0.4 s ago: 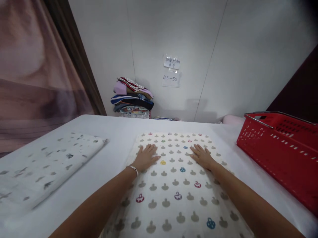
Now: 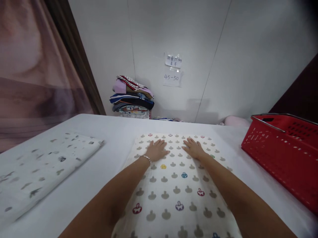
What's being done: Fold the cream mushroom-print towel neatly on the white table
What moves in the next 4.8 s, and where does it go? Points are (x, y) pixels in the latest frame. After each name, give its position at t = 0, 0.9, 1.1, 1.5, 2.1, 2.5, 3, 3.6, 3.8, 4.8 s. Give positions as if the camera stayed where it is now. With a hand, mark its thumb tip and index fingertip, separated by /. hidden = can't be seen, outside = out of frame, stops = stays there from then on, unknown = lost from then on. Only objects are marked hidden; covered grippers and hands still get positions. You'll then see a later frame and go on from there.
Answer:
cream mushroom-print towel: (176, 182) (176, 182) (176, 182) (176, 182) (176, 182) (176, 182) (176, 182) (182, 181) (183, 181) (179, 181)
left hand: (169, 152)/(167, 145) (166, 143)/(164, 137) (158, 143)/(155, 137) (157, 143)/(154, 136) (161, 174)/(164, 159) (162, 189)/(165, 170) outside outside outside outside
right hand: (182, 147)/(183, 141) (178, 142)/(179, 137) (193, 142)/(194, 138) (198, 141)/(199, 137) (200, 168)/(197, 157) (204, 177)/(200, 164) (221, 226)/(211, 209) outside outside outside

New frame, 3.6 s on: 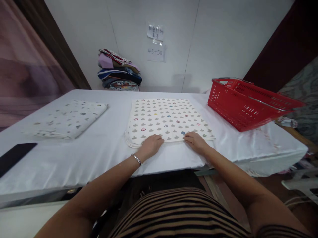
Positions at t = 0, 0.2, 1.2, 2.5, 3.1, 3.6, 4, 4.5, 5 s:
left hand: (163, 142)/(164, 144) (162, 142)/(164, 142) (164, 141)/(164, 142) (163, 143)/(165, 144) (165, 140)/(169, 140) (167, 141)/(171, 142) stops
right hand: (185, 140)/(181, 140) (185, 140)/(181, 139) (184, 139)/(182, 140) (184, 140)/(181, 140) (185, 140)/(182, 141) (204, 137)/(200, 135) (213, 134)/(214, 141) (211, 135)/(214, 140) (211, 136)/(213, 138)

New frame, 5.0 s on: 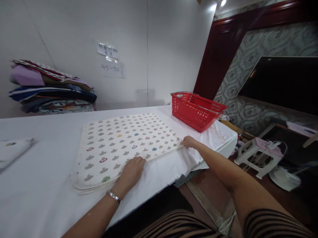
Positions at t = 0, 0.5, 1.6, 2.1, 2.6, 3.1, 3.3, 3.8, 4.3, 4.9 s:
cream mushroom-print towel: (130, 141) (130, 141) (131, 144) (134, 143) (134, 148) (134, 149) (134, 148) (133, 149) (130, 149) (130, 149)
left hand: (139, 166)/(145, 164) (140, 166)/(145, 164) (143, 169)/(147, 170) (146, 173)/(148, 170) (146, 174)/(146, 171) (115, 187)/(120, 179) (107, 189)/(111, 185) (78, 195)/(79, 187) (86, 188)/(87, 188) (87, 192)/(85, 192)
right hand: (182, 144)/(183, 146) (182, 143)/(184, 147) (187, 146)/(186, 145) (166, 165)/(161, 157) (153, 171)/(148, 169) (146, 175)/(141, 173) (128, 181)/(122, 180) (110, 188)/(100, 185) (99, 194)/(92, 191) (89, 191)/(88, 194)

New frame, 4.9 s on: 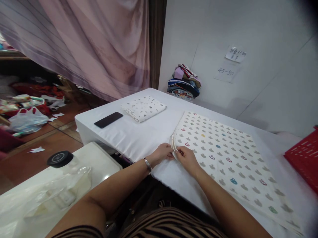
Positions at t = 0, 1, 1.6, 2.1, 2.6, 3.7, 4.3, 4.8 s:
cream mushroom-print towel: (215, 149) (214, 149) (214, 148) (213, 147) (211, 143) (207, 143) stops
left hand: (176, 151)/(174, 150) (174, 151)/(172, 150) (169, 150)/(169, 151) (171, 150)/(171, 152) (174, 140)/(172, 145) (177, 130)/(178, 130) stops
right hand: (177, 151)/(175, 152) (175, 155)/(174, 154) (180, 157)/(179, 161) (180, 142)/(180, 146) (176, 144)/(177, 145) (178, 128)/(179, 130) (178, 130)/(179, 131) (182, 129)/(183, 130)

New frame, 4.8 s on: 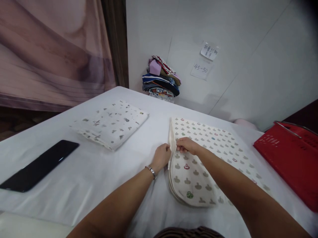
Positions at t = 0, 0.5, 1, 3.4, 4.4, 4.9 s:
cream mushroom-print towel: (210, 161) (210, 161) (210, 160) (204, 151) stops

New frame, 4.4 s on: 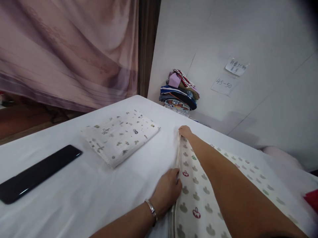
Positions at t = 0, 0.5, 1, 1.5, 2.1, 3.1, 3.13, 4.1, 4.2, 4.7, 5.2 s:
cream mushroom-print towel: (224, 193) (227, 193) (228, 194) (228, 194) (229, 197) (231, 200) (231, 200) (227, 196) stops
left hand: (178, 181)/(182, 176) (177, 180)/(182, 178) (177, 180)/(179, 184) (178, 174)/(178, 183) (178, 175)/(178, 183) (176, 164)/(177, 165) (177, 163)/(177, 163) (177, 146)/(174, 141) stops
right hand: (179, 131)/(179, 130) (185, 141)/(182, 140) (183, 144)/(180, 141) (184, 144)/(182, 142) (182, 147)/(180, 147) (183, 156)/(181, 154) (183, 156)/(181, 153) (181, 154)/(180, 150) (181, 154)/(180, 149) (179, 153)/(179, 149) (179, 151)/(179, 149)

